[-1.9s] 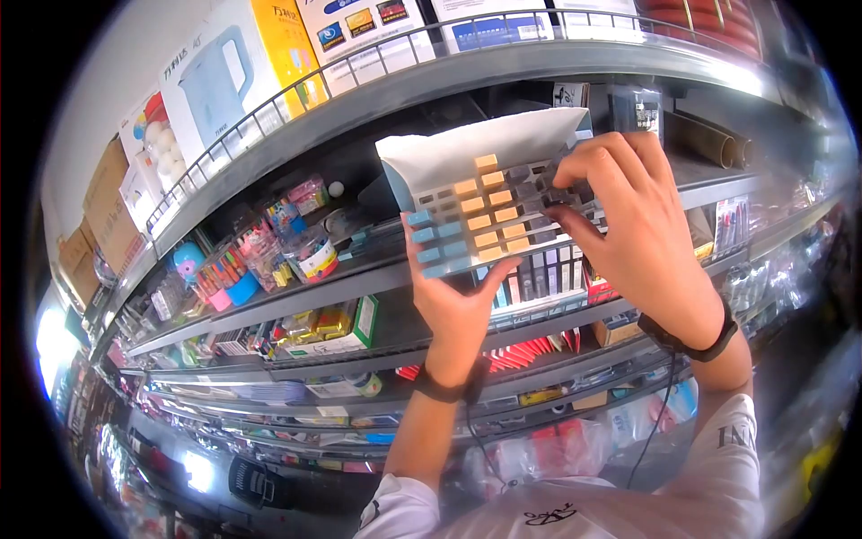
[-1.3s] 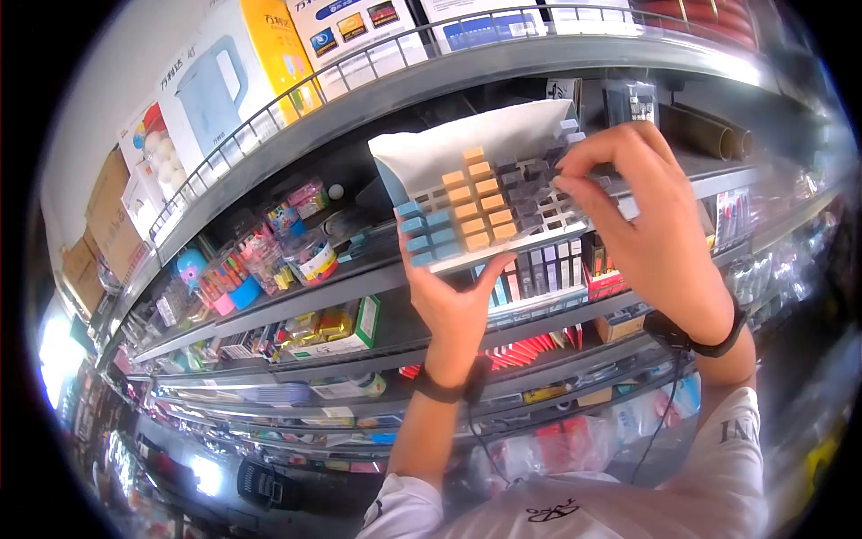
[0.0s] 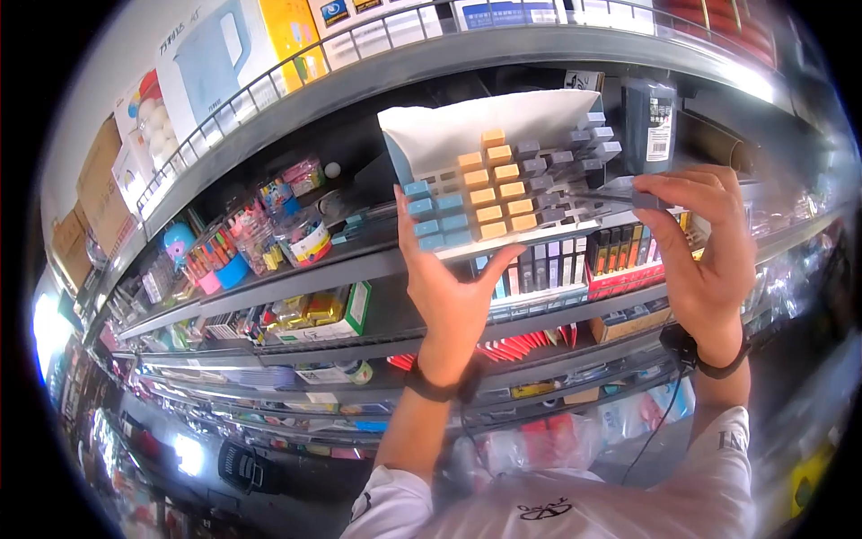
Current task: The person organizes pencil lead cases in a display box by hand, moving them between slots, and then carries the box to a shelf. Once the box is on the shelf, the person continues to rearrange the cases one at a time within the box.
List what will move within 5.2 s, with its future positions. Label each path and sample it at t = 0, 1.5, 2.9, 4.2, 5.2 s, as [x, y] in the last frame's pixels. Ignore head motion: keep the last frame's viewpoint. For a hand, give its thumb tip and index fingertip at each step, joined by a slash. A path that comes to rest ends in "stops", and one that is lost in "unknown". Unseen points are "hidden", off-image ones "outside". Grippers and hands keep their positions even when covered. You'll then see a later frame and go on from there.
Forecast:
dark gray pencil lead case: [616, 198] [594, 212] [587, 180] [593, 190] [593, 190]
left hand: [514, 252]/[408, 205] [513, 254]/[393, 189] [512, 256]/[415, 204] [504, 260]/[398, 200] [501, 257]/[404, 193]
right hand: [644, 210]/[653, 183] [620, 230]/[616, 206] [626, 216]/[611, 186] [622, 237]/[622, 172] [609, 232]/[605, 171]

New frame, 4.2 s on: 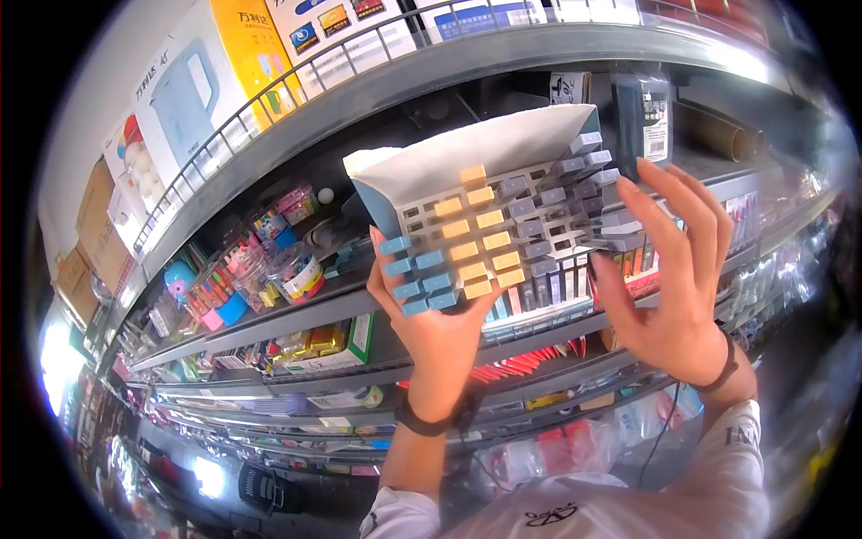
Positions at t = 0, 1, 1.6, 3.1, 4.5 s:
dark gray pencil lead case: [550, 197] [550, 197] [555, 207] [641, 198] [583, 265]
left hand: [500, 285]/[381, 234] [496, 283]/[385, 229] [499, 281]/[393, 229] [503, 275]/[388, 219] [499, 278]/[384, 223]
right hand: [621, 258]/[616, 191] [606, 256]/[596, 193] [578, 217]/[576, 198] [647, 208]/[677, 155] [608, 283]/[602, 264]

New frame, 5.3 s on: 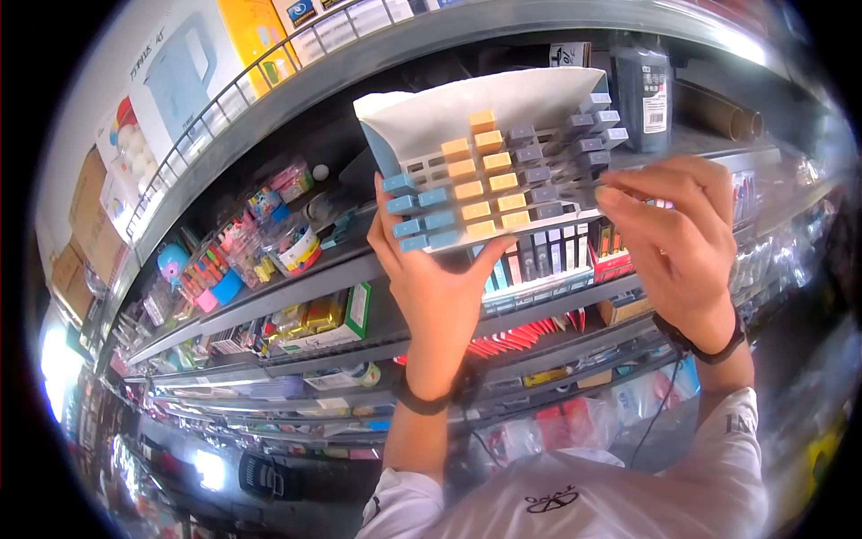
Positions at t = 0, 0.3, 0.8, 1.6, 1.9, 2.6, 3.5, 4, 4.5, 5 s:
dark gray pencil lead case: [593, 191] [592, 194] [595, 191] [592, 194] [579, 197] [585, 147] [572, 142] hidden hidden hidden
left hand: [502, 244]/[385, 184] [500, 244]/[385, 189] [499, 246]/[385, 190] [500, 245]/[410, 197] [499, 244]/[386, 195] [501, 240]/[386, 185] [504, 232]/[374, 167] stops
right hand: [628, 212]/[609, 191] [643, 211]/[615, 193] [650, 222]/[622, 187] [621, 227]/[614, 205] [616, 246]/[606, 221] [629, 187]/[611, 156] [614, 182]/[594, 148] [607, 177]/[580, 126] [560, 179]/[567, 155] [547, 181]/[565, 159]

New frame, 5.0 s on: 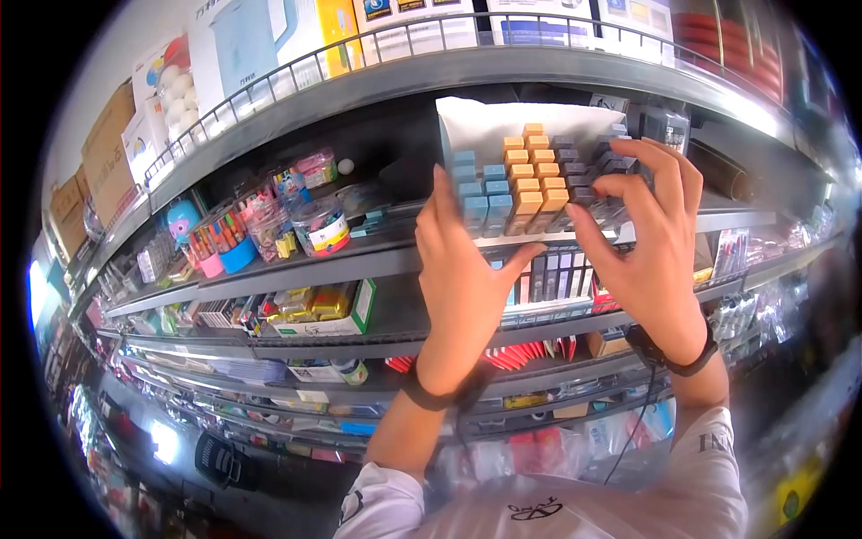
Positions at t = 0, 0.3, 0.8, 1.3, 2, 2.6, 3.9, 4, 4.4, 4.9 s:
white cardboard display box of pencil lead cases: [539, 171] [540, 173] [535, 175] [537, 175] [535, 184] [544, 229] [555, 396] [540, 400] [485, 404] [436, 415]
purple-gray pencil lead case: [578, 203] [582, 202] [688, 205] [658, 223] [627, 237] [638, 284] [609, 390] [591, 395] [522, 411] [446, 416]
left hand: [533, 251]/[436, 172] [531, 250]/[435, 173] [533, 251]/[436, 172] [533, 250]/[433, 173] [531, 256]/[432, 182] [507, 265]/[490, 220] [525, 428]/[507, 390] [506, 437]/[499, 404] [445, 436]/[459, 417] [437, 442]/[439, 427]
right hand: [587, 210]/[607, 194] [587, 210]/[607, 194] [707, 214]/[741, 195] [660, 241]/[684, 231] [639, 251]/[654, 231] [639, 297]/[656, 289] [613, 400]/[621, 385] [595, 404]/[603, 385] [531, 418]/[533, 401] [459, 423]/[457, 407]

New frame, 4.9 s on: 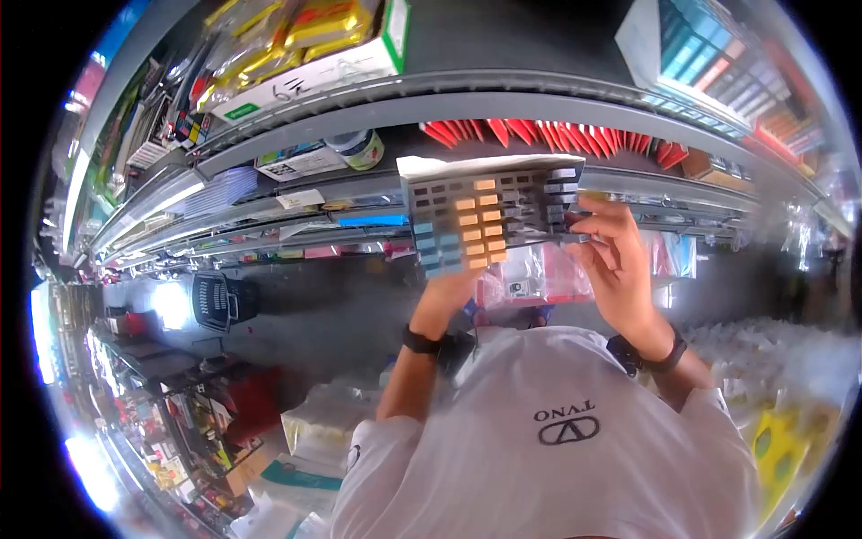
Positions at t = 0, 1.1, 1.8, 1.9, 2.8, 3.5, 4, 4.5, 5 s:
white cardboard display box of pencil lead cases: [492, 212] [488, 230] [488, 230] [481, 226] [469, 206] [493, 214] [491, 222] [487, 204] [490, 246]
purple-gray pencil lead case: [556, 239] [536, 296] [518, 277] [500, 270] [489, 251] [512, 232] [520, 244] [510, 242] hidden
purple-gray pencil lead case: [510, 195] [510, 195] [510, 195] [510, 195] [510, 195] [510, 195] [510, 195] [510, 195] [515, 244]
left hand: [493, 254]/[496, 230] [485, 284]/[490, 265] [477, 282]/[482, 259] [468, 277]/[473, 252] [456, 254]/[462, 229] [480, 265]/[487, 246] [475, 267]/[483, 249] [481, 253]/[485, 227] [469, 265]/[487, 238]
right hand: [568, 249]/[578, 225] [559, 317]/[567, 307] [541, 293]/[537, 289] [522, 286]/[518, 281] [519, 274]/[505, 264] [540, 264]/[516, 243] [544, 266]/[536, 253] [539, 269]/[534, 246] [533, 268]/[529, 241]

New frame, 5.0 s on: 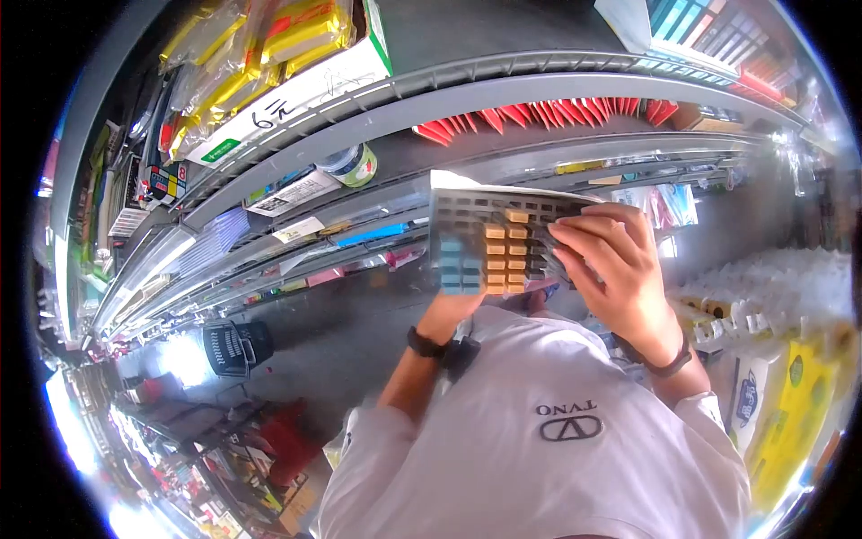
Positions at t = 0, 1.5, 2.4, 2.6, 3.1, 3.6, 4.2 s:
white cardboard display box of pencil lead cases: [509, 237] [524, 239] [503, 244] [510, 247] [515, 250] [516, 254] [515, 239]
purple-gray pencil lead case: [545, 232] [569, 236] [596, 236] [584, 241] [568, 249] [565, 253] [568, 235]
left hand: [493, 261]/[504, 230] [509, 259]/[515, 222] [474, 259]/[485, 236] [482, 262]/[495, 236] [492, 260]/[505, 231] [482, 253]/[501, 227] [489, 264]/[501, 227]
right hand: [567, 252]/[561, 227] [583, 261]/[582, 237] [621, 262]/[633, 238] [600, 262]/[604, 237] [584, 271]/[583, 244] [579, 278]/[578, 248] [580, 253]/[584, 239]

